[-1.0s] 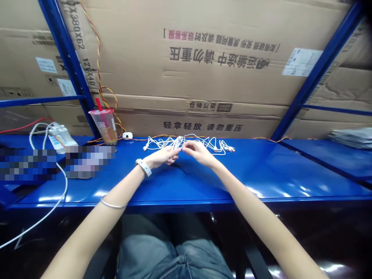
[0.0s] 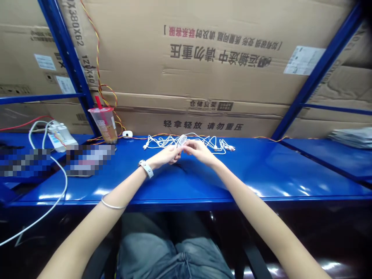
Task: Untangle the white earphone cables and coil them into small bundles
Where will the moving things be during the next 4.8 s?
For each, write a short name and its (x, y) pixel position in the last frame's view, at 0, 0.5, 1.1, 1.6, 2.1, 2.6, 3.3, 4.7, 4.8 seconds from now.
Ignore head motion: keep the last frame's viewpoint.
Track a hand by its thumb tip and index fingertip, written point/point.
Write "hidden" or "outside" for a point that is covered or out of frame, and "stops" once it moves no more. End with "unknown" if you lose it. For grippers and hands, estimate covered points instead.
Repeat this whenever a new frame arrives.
white coiled cable bundle: (181, 143) (185, 147) (188, 156) (181, 142) (182, 148) (183, 146) (186, 150) (183, 138) (183, 138)
left hand: (185, 146)/(182, 155) (187, 149)/(184, 160) (193, 158)/(183, 167) (182, 145)/(175, 153) (180, 153)/(180, 154) (176, 150)/(175, 150) (181, 154)/(179, 154) (184, 140)/(180, 143) (183, 139)/(180, 143)
right hand: (182, 147)/(183, 151) (184, 153)/(184, 158) (182, 155)/(177, 154) (183, 150)/(177, 151) (184, 154)/(182, 160) (181, 152)/(180, 159) (185, 149)/(184, 152) (183, 143)/(181, 148) (183, 143)/(182, 148)

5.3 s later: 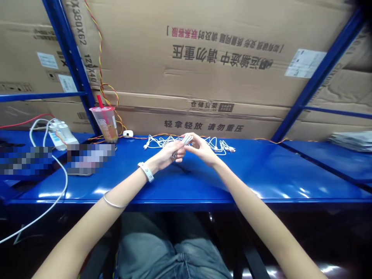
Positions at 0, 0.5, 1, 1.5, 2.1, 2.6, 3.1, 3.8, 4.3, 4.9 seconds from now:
white coiled cable bundle: (185, 142) (187, 142) (190, 145) (190, 145) (186, 149) (183, 147) (161, 156) (132, 156) hidden hidden
long white cable: (185, 142) (185, 142) (185, 142) (185, 142) (185, 142) (185, 142) (185, 142) (185, 142) (179, 140) (170, 132)
left hand: (186, 141)/(188, 146) (188, 143)/(192, 142) (189, 148)/(186, 149) (190, 148)/(185, 150) (187, 151)/(182, 151) (183, 149)/(181, 151) (164, 157)/(158, 160) (140, 149)/(134, 146) (146, 147)/(149, 149) (156, 127)/(161, 129)
right hand: (185, 147)/(182, 137) (186, 145)/(183, 142) (187, 148)/(186, 144) (187, 149)/(185, 146) (184, 150)/(185, 149) (186, 142)/(188, 137) (196, 149)/(195, 149) (195, 152)/(194, 152) (192, 154)/(192, 154) (185, 144)/(187, 128)

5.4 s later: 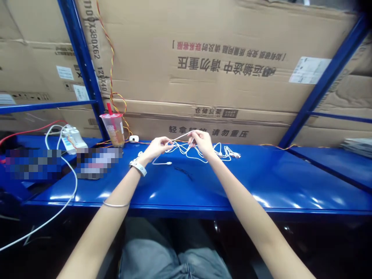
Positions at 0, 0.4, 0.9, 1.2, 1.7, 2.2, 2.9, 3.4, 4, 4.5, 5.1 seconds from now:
long white cable: (181, 137) (180, 131) (176, 137) (178, 138) (151, 134) (175, 142) (175, 143) (162, 140) (159, 141) (187, 144) (169, 136)
left hand: (173, 146)/(173, 145) (169, 144)/(171, 146) (176, 141)/(176, 144) (184, 143)/(179, 142) (160, 128)/(153, 128) (183, 146)/(181, 150) (180, 139)/(186, 141) (159, 128)/(163, 136) (154, 125)/(156, 133) (186, 154)/(183, 145) (177, 138)/(175, 137)
right hand: (190, 130)/(188, 137) (194, 132)/(194, 133) (179, 151)/(180, 159) (172, 160)/(177, 169) (179, 147)/(181, 150) (181, 141)/(180, 144) (177, 146)/(177, 146) (184, 153)/(183, 153) (207, 141)/(207, 145) (208, 126)/(206, 126) (191, 108)/(188, 111)

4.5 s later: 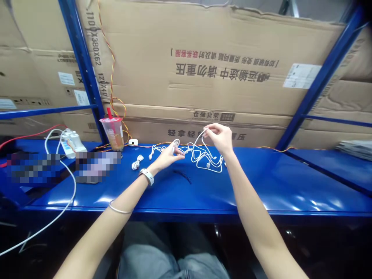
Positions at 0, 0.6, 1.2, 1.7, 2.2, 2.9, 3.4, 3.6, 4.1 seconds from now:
long white cable: (186, 147) (168, 140) (153, 139) (132, 137) (119, 132) (164, 142) (164, 144) (164, 143) (158, 139)
left hand: (185, 157)/(182, 148) (175, 142)/(173, 140) (155, 130)/(157, 132) (131, 121)/(129, 130) (113, 116)/(120, 122) (168, 135)/(173, 141) (172, 142)/(173, 143) (170, 139)/(171, 139) (157, 128)/(162, 132)
right hand: (205, 130)/(203, 129) (189, 112)/(187, 115) (163, 156)/(168, 155) (162, 150)/(158, 145) (161, 152)/(158, 155) (165, 144)/(165, 144) (172, 141)/(175, 137) (172, 143)/(173, 139) (159, 156)/(161, 145)

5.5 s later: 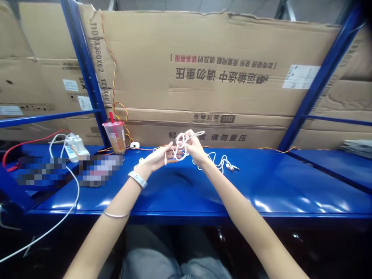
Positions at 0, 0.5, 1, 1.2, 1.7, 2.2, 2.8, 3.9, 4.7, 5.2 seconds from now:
long white cable: (183, 144) (200, 136) (176, 149) (176, 150) (173, 152) (171, 151) (177, 148) (172, 159) (162, 156) (134, 139)
left hand: (173, 143)/(179, 149) (184, 164)/(185, 163) (144, 131)/(146, 140) (136, 133)/(139, 139) (136, 133)/(141, 140) (170, 140)/(164, 139) (177, 146)/(178, 145) (170, 140)/(173, 145) (147, 132)/(151, 138) (136, 115)/(140, 118)
right hand: (178, 142)/(188, 138) (194, 133)/(204, 133) (200, 151)/(201, 147) (206, 153)/(205, 151) (207, 144)/(201, 140) (178, 151)/(178, 154) (182, 153)/(180, 149) (170, 153)/(171, 155) (166, 161)/(165, 158) (165, 149)/(162, 156)

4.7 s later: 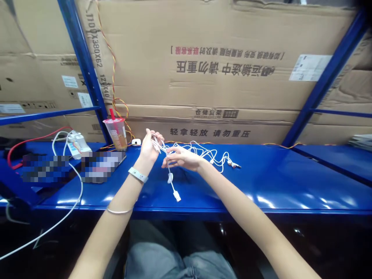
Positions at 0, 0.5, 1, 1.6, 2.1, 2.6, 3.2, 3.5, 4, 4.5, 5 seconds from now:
long white cable: (163, 152) (135, 135) (125, 130) (138, 133) (177, 143) (167, 143) (154, 144) (158, 143) (174, 151) stops
left hand: (148, 128)/(152, 134) (137, 110)/(140, 114) (116, 96)/(122, 102) (152, 124)/(148, 123) (184, 147)/(181, 153) (171, 134)/(171, 144) (152, 126)/(154, 132) (166, 132)/(166, 135) (183, 155)/(180, 154) (181, 159)/(180, 154) (183, 159)/(184, 157)
right hand: (167, 157)/(167, 155) (167, 144)/(164, 152) (173, 153)/(177, 155) (188, 131)/(192, 134) (189, 126)/(193, 130) (185, 134)/(186, 136) (177, 149)/(176, 150) (179, 148)/(180, 148) (178, 149)/(178, 146) (178, 152)/(175, 147) (182, 150)/(181, 145)

